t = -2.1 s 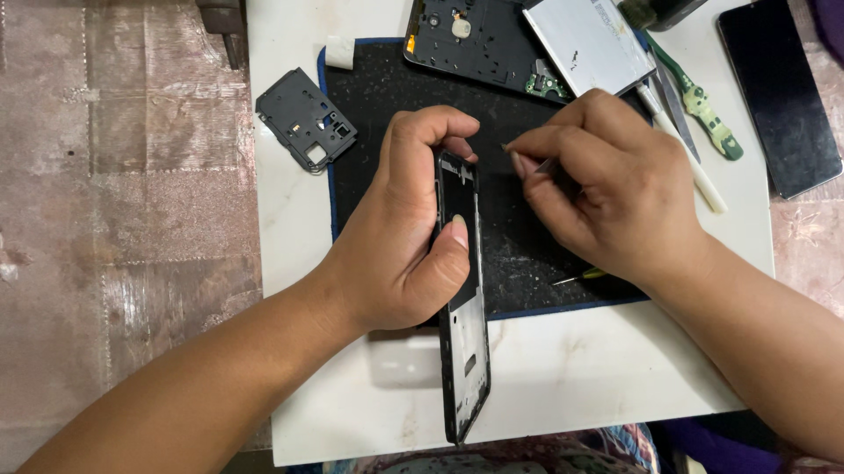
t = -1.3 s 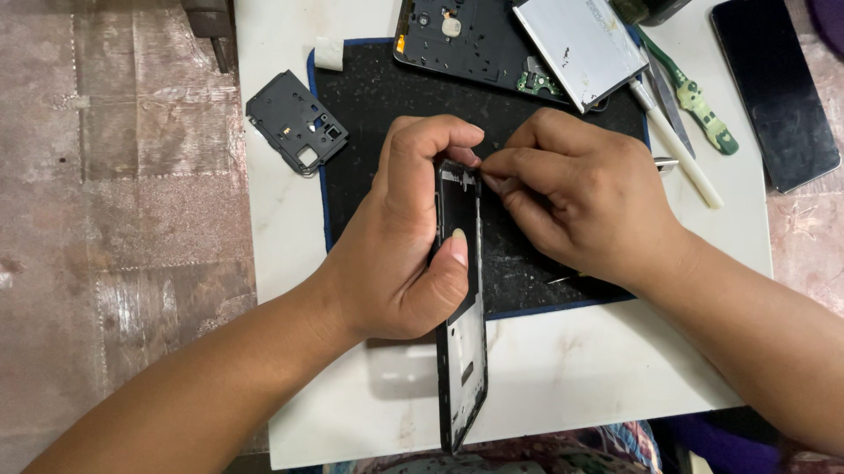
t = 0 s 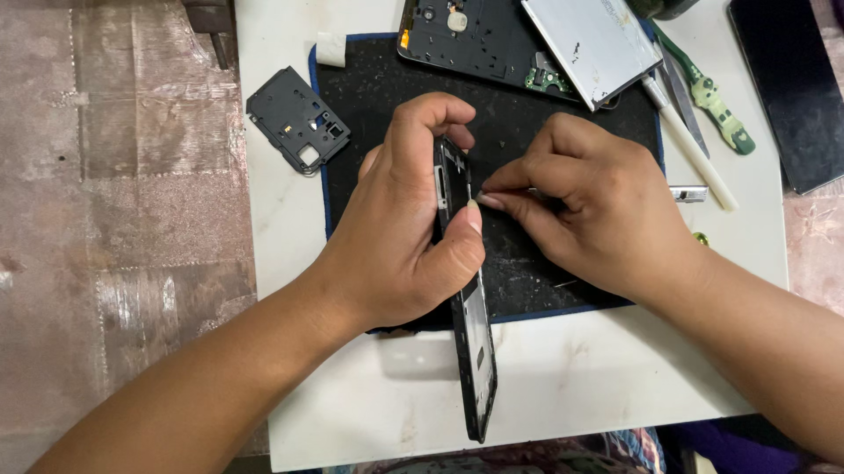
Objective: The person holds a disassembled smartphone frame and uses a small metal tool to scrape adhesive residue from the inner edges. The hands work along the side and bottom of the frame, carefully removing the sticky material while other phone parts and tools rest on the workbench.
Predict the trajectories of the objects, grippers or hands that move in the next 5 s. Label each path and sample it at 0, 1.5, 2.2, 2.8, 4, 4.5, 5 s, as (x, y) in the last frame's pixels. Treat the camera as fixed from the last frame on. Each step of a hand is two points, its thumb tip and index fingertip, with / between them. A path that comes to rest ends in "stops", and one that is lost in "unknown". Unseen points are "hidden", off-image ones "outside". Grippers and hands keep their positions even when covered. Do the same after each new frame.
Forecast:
silver metal utility knife: (681, 194) (678, 181) (677, 189) (673, 184) (678, 195) (674, 203) (661, 206)
right hand: (503, 206)/(497, 188) (502, 212)/(501, 197) (499, 211)/(500, 197) (496, 216)/(497, 201) (497, 210)/(498, 195) (517, 228)/(495, 207) (509, 225)/(492, 206)

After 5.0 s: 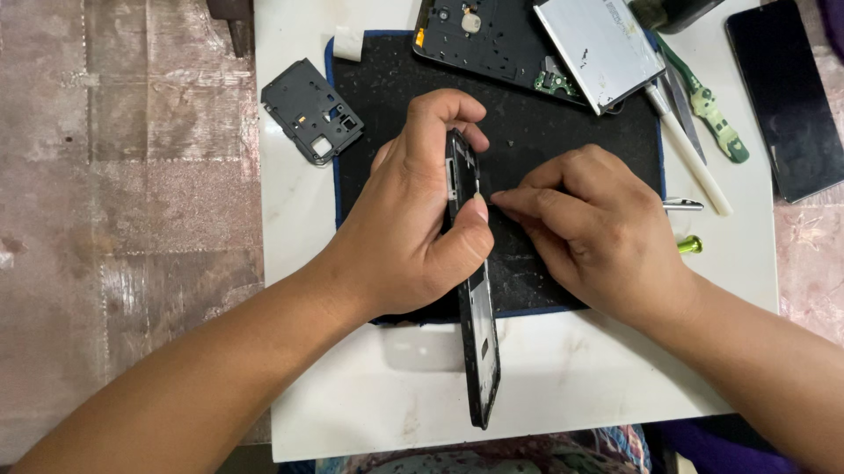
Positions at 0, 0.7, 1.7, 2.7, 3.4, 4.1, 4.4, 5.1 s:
left hand: (481, 213)/(466, 122) (479, 211)/(464, 119) (487, 209)/(467, 114) (476, 214)/(463, 117) (480, 215)/(466, 112) (481, 211)/(467, 116) (478, 214)/(467, 115) (463, 209)/(458, 119)

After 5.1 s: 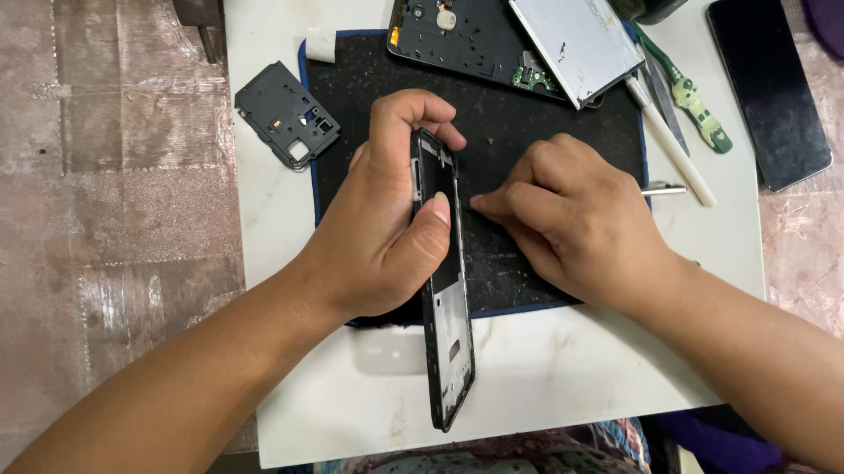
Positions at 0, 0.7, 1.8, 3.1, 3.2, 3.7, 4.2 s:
silver metal utility knife: (655, 190) (651, 190) (644, 196) (643, 208) (642, 203) (643, 199) (650, 208)
left hand: (440, 209)/(432, 119) (449, 209)/(437, 116) (467, 208)/(447, 119) (468, 207)/(448, 120) (463, 209)/(446, 118) stops
right hand: (502, 223)/(490, 210) (503, 217)/(483, 204) (496, 220)/(478, 204) (490, 224)/(473, 204) (493, 228)/(476, 209) (496, 238)/(477, 224) (499, 224)/(481, 206)

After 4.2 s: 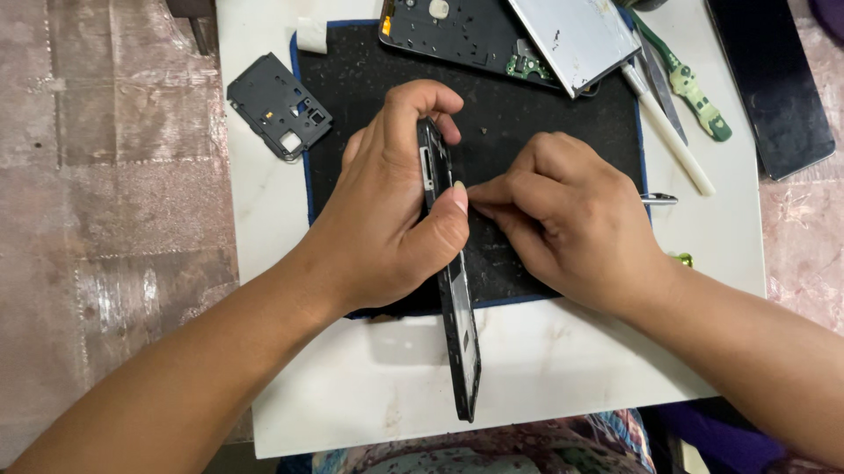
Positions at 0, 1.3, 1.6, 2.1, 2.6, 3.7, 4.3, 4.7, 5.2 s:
left hand: (461, 197)/(445, 109) (454, 204)/(443, 115) stops
right hand: (500, 216)/(481, 198) (499, 222)/(491, 212) (502, 221)/(485, 208) (499, 234)/(484, 223) (500, 214)/(487, 201) (503, 237)/(487, 225) stops

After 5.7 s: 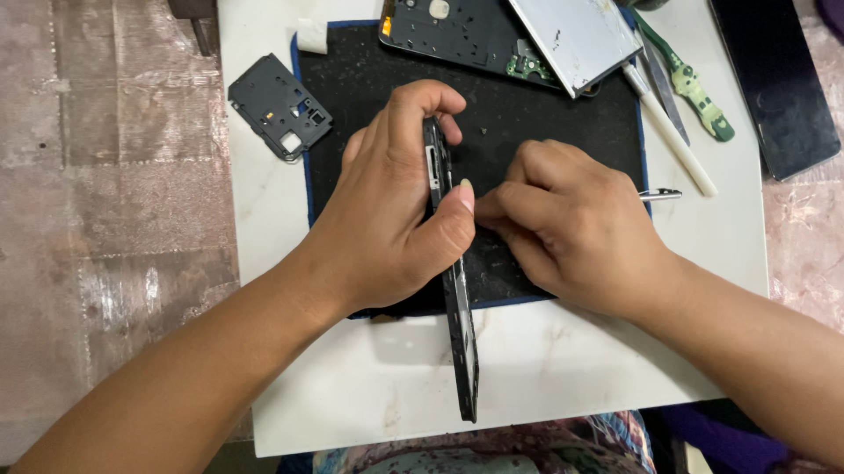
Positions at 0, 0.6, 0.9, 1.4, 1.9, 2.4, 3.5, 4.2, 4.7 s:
silver metal utility knife: (653, 195) (661, 173) (661, 189) (660, 189) (657, 186) (655, 187) (660, 192) (661, 205) (660, 201)
right hand: (503, 225)/(487, 216) (503, 222)/(483, 204) (486, 203)/(485, 185) (494, 207)/(484, 189) (487, 219)/(489, 204) (487, 231)/(485, 217) (488, 220)/(481, 205) (486, 233)/(484, 216) (487, 236)/(484, 224)

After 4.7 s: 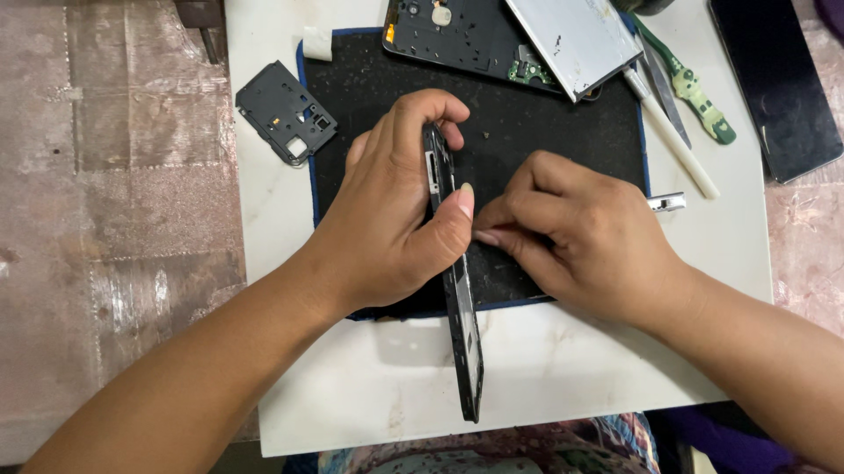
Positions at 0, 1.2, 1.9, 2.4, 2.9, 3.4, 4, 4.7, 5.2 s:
silver metal utility knife: (659, 203) (657, 201) (657, 199) (657, 200) (657, 201) (655, 203) (657, 199) (680, 187) (694, 204)
right hand: (488, 238)/(486, 226) (489, 246)/(487, 235) (490, 248)/(485, 234) (488, 245)/(483, 231) (487, 244)/(485, 230) (486, 244)/(484, 232) (488, 246)/(483, 232) (508, 216)/(503, 184) (539, 229)/(500, 198)

